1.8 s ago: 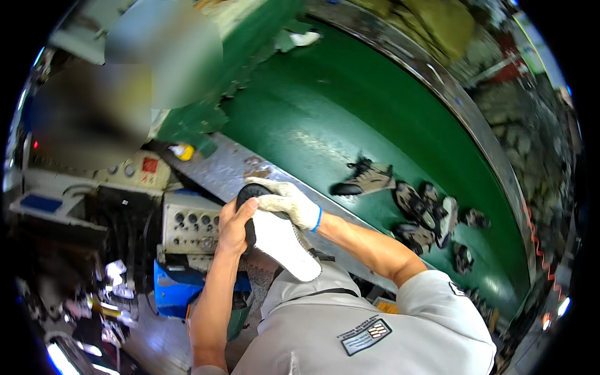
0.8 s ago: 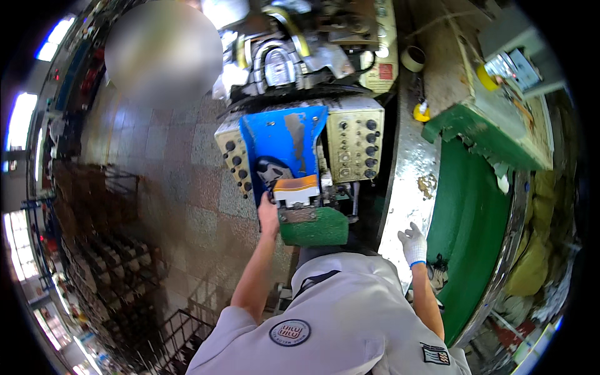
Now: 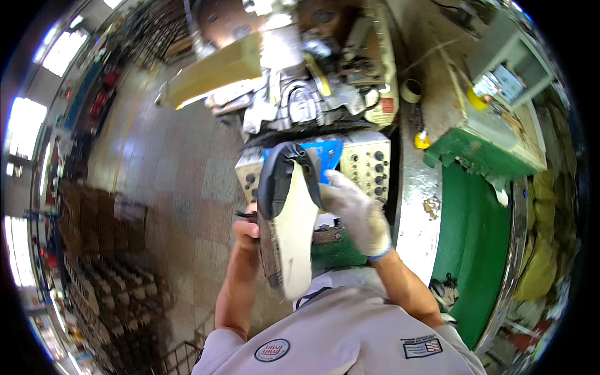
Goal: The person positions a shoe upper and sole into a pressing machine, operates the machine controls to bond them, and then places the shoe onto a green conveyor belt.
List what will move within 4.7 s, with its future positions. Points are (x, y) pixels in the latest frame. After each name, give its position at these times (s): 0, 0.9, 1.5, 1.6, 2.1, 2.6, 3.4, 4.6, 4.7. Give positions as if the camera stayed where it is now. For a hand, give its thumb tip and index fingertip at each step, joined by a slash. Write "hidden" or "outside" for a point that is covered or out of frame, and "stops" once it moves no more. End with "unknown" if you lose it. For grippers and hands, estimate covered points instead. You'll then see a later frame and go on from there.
grey and black shoe with white insole: (289, 217) (439, 256) (452, 255) (452, 253) (451, 251) (467, 251) hidden hidden hidden
grey and black shoe with white insole: hidden (504, 202) (504, 202) (504, 202) (504, 202) (504, 202) (504, 202) (479, 214) (474, 216)
left hand: (269, 235)/(283, 207) (459, 220)/(454, 222) (474, 226)/(465, 230) (472, 225)/(464, 227) (462, 225)/(456, 225) (475, 229)/(473, 228) (350, 218)/(353, 211) (360, 220)/(353, 219) (361, 219)/(351, 219)
right hand: (363, 198)/(339, 178) (462, 236)/(456, 216) (471, 235)/(465, 219) (474, 235)/(469, 219) (484, 229)/(474, 220) (484, 247)/(488, 227) (478, 267)/(477, 274) (480, 217)/(476, 211) (472, 216)/(468, 215)

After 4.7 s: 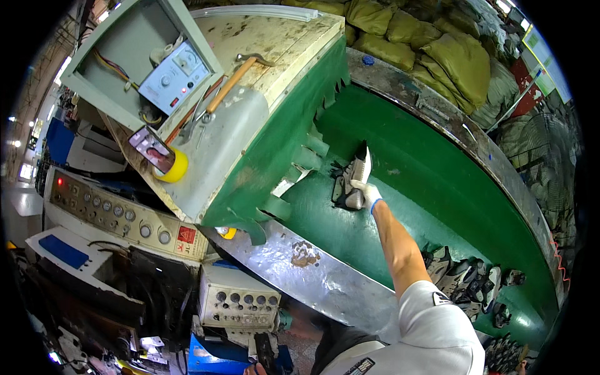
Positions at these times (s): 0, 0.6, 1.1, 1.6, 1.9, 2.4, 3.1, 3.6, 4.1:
grey and black shoe with white insole: (353, 178) (273, 283) outside outside outside outside outside outside outside
left hand: (258, 367)/(257, 368) (242, 344)/(232, 325) outside outside outside outside outside/(170, 374) outside/(182, 371) outside/(186, 368)
right hand: (352, 180)/(350, 180) (307, 305)/(312, 273) outside/(230, 367) outside outside (200, 372)/(199, 367) (175, 369)/(172, 360) (177, 364)/(173, 356) (178, 363)/(178, 357)

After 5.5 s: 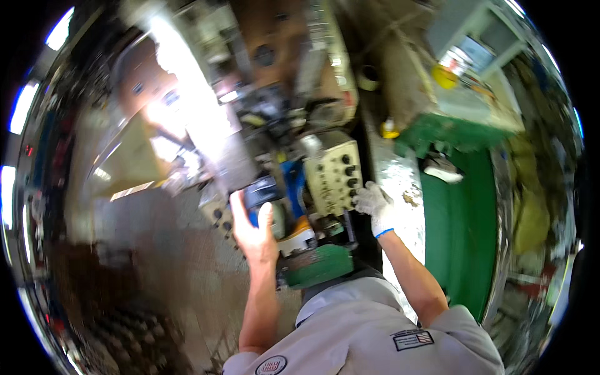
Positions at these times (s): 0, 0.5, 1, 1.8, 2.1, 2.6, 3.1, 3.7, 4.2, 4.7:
grey and black shoe with white insole: (262, 199) (235, 195) (247, 188) (259, 235) (264, 250) hidden hidden hidden (276, 239) (289, 239)
grey and black shoe with white insole: (441, 167) (441, 167) (444, 171) (304, 211) (274, 191) (263, 184) stops
left hand: (265, 204)/(238, 190) (254, 208)/(222, 194) (261, 201)/(243, 193) (268, 194)/(268, 185) (241, 185)/(239, 178) (244, 181)/(268, 179) (243, 181)/(260, 182) (244, 184)/(265, 177) (280, 247)/(274, 248) (297, 244)/(286, 245)
right hand: (374, 187)/(367, 184) (422, 184)/(418, 188) (433, 169)/(432, 170) (324, 192)/(305, 200) (296, 175)/(285, 170) (282, 159)/(275, 160) (282, 162)/(271, 166) (282, 164)/(274, 161) (385, 185)/(363, 179) (373, 179)/(362, 173)

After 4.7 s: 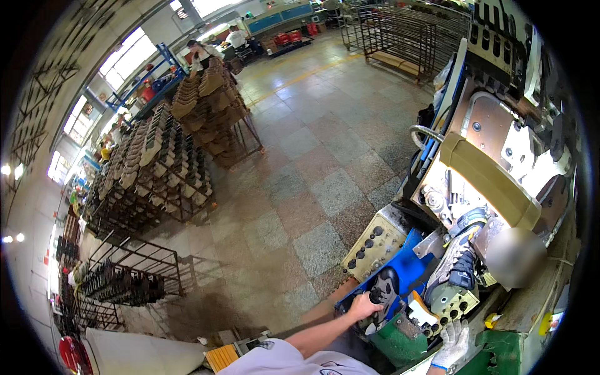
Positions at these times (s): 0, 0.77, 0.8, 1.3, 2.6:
grey and black shoe with white insole: (380, 298) (439, 362) (441, 365) outside hidden
grey and black shoe with white insole: (457, 264) (457, 264) (457, 264) (457, 264) (375, 294)
left hand: (382, 307)/(372, 297) (453, 346)/(457, 330) (458, 350)/(461, 336) outside (364, 306)/(362, 299)
right hand: (466, 332)/(465, 322) (473, 354)/(474, 333) (475, 358)/(476, 337) outside outside/(436, 373)

